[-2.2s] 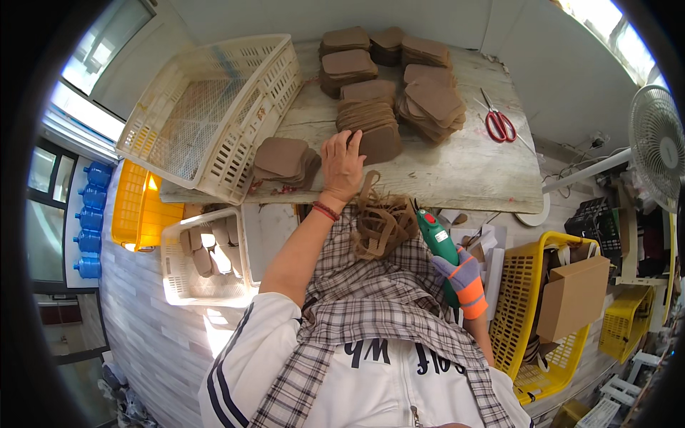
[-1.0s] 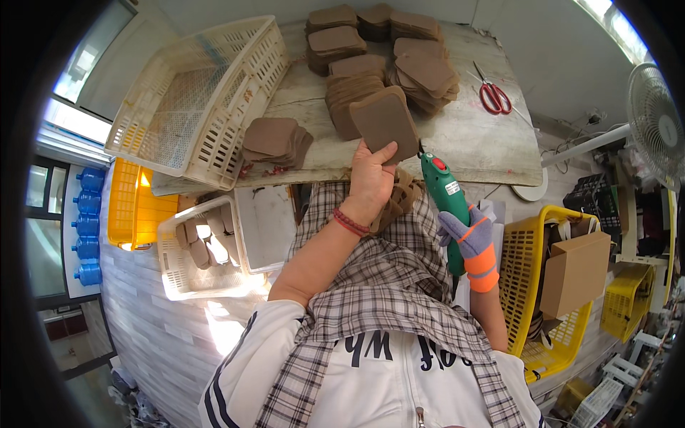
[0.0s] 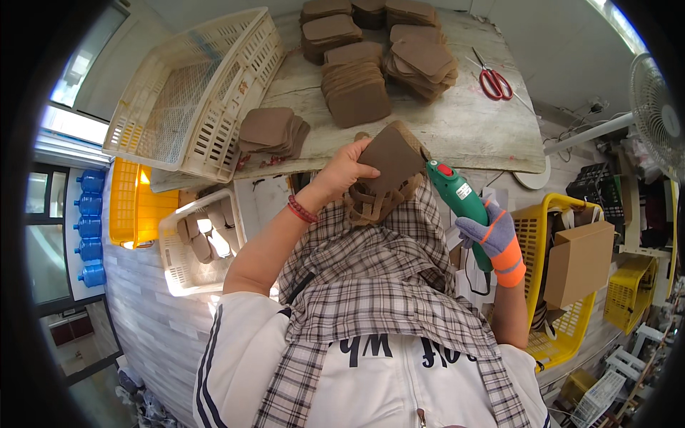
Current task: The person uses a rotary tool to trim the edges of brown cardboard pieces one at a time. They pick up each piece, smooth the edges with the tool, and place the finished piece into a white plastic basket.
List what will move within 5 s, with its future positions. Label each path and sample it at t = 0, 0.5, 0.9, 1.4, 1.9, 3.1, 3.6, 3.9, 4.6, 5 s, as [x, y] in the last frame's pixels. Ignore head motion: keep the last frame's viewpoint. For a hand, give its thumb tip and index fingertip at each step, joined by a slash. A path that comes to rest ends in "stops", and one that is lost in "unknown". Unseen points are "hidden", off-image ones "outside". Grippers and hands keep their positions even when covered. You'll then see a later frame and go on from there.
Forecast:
green electric cutting tool: [458, 196] [443, 195] [433, 201] [422, 209] [414, 205] [433, 203] [436, 200] [437, 189] [451, 172] [456, 168]
brown rounded cardboard piece: [391, 156] [383, 184] [356, 173] [356, 185] [363, 206] [265, 125] stops
brown rounded cardboard piece: [360, 106] [360, 106] [360, 106] [360, 106] [360, 106] [368, 115] [367, 120] [361, 108] [388, 97] [401, 113]
left hand: [378, 172]/[388, 147] [374, 192]/[386, 171] [349, 157]/[344, 150] [353, 171]/[353, 163] [368, 193]/[369, 183] [357, 130]/[347, 114] [356, 134]/[341, 126] [356, 119]/[352, 110] [395, 115]/[385, 100] [406, 133]/[398, 111]
right hand: [458, 221]/[463, 209] [440, 220]/[446, 207] [434, 227]/[440, 214] [426, 235]/[431, 220] [417, 231]/[423, 217] [430, 223]/[436, 217] [432, 218]/[438, 214] [435, 210]/[441, 204] [443, 197]/[449, 192] [449, 192]/[454, 188]

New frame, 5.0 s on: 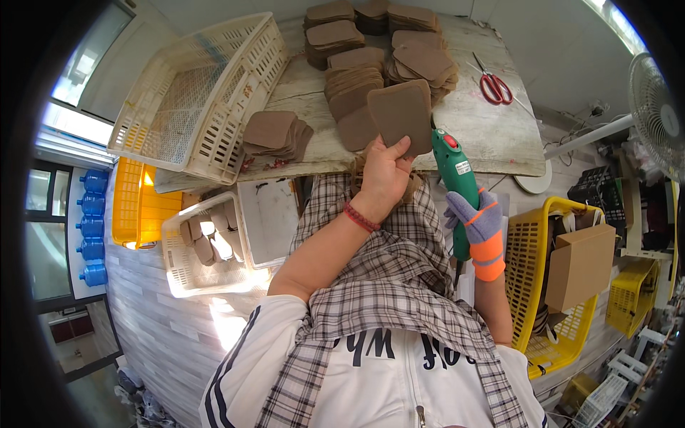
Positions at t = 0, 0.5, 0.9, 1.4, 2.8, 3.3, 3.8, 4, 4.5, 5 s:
green electric cutting tool: [456, 171] [464, 175] [453, 200] [439, 197] [409, 207] [431, 204] [437, 211] [439, 209] [441, 209] [449, 201]
brown rounded cardboard piece: [401, 117] [404, 140] [384, 160] [383, 184] [361, 209] [269, 128] stops
brown rounded cardboard piece: [358, 131] [358, 131] [358, 131] [358, 131] [358, 131] [358, 131] [374, 131] [384, 140] [392, 142] [381, 130]
left hand: [407, 137]/[399, 116] [397, 158]/[399, 141] [372, 169]/[379, 147] [370, 191]/[380, 173] [361, 193]/[366, 184] [249, 115]/[241, 104] [354, 130]/[332, 123] [354, 136]/[339, 131] [373, 149]/[365, 132] [374, 133]/[366, 126]
right hand: [449, 194]/[453, 191] [459, 200]/[464, 192] [451, 225]/[458, 211] [435, 222]/[442, 207] [411, 230]/[416, 219] [430, 227]/[437, 213] [435, 232]/[443, 228] [437, 228]/[444, 224] [439, 229]/[445, 226] [444, 220]/[449, 215]

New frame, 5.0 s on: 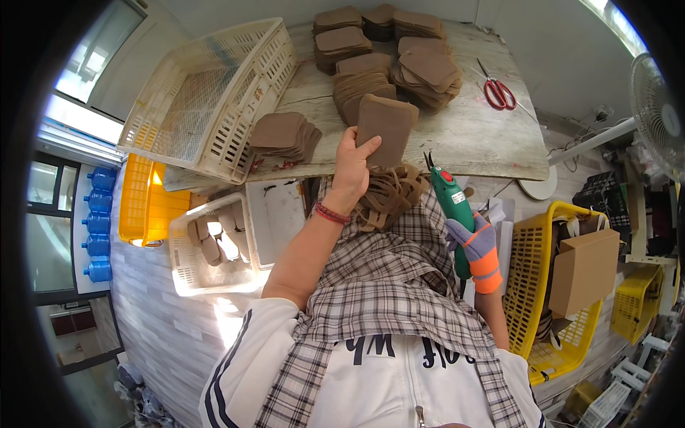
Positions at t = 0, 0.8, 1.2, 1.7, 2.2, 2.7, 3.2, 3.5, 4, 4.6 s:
green electric cutting tool: [453, 203] [454, 190] [463, 183] [461, 207] [443, 204] [437, 209] [431, 217] [426, 219] [411, 207] [440, 210]
brown rounded cardboard piece: [385, 131] [397, 126] [414, 149] [396, 168] [389, 192] [364, 184] [364, 192] [368, 199] [373, 216] [323, 171]
left hand: [379, 136]/[372, 129] [403, 139]/[396, 123] [418, 164]/[415, 144] [387, 178]/[396, 157] [382, 198]/[394, 179] [359, 174]/[354, 163] [361, 180]/[360, 170] [366, 188]/[369, 177] [377, 202]/[388, 161] [307, 116]/[304, 97]
right hand: [448, 222]/[453, 217] [449, 212]/[454, 203] [456, 204]/[461, 199] [460, 230]/[465, 221] [440, 228]/[449, 215] [438, 234]/[445, 224] [434, 241]/[440, 230] [429, 243]/[436, 231] [415, 230]/[421, 218] [438, 231]/[444, 223]

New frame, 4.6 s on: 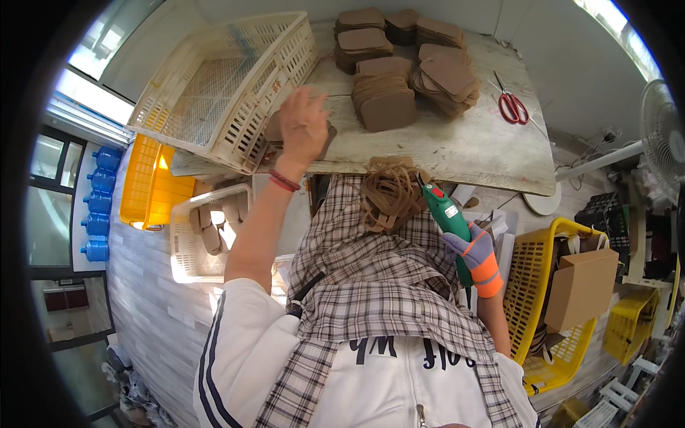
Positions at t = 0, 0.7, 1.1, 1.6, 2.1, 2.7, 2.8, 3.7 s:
green electric cutting tool: [447, 217] [444, 219] [456, 210] [462, 193] [467, 188] [477, 193] [475, 200] [454, 207]
brown rounded cardboard piece: [337, 168] [292, 123] stops
brown rounded cardboard piece: [389, 110] [406, 125] [406, 120] [410, 114] [424, 128] [422, 152] [416, 155] [397, 189]
left hand: [324, 113]/[323, 94] [393, 135]/[382, 119] [399, 127]/[390, 124] [409, 125]/[402, 114] [422, 139]/[418, 126] [412, 161]/[413, 146] [406, 163]/[409, 147] [387, 187]/[394, 174]
right hand: [444, 237]/[451, 230] [441, 239]/[448, 234] [449, 228]/[455, 224] [456, 211]/[460, 208] [459, 207]/[462, 208] [469, 215]/[476, 210] [468, 221]/[475, 214] [450, 231]/[459, 221]

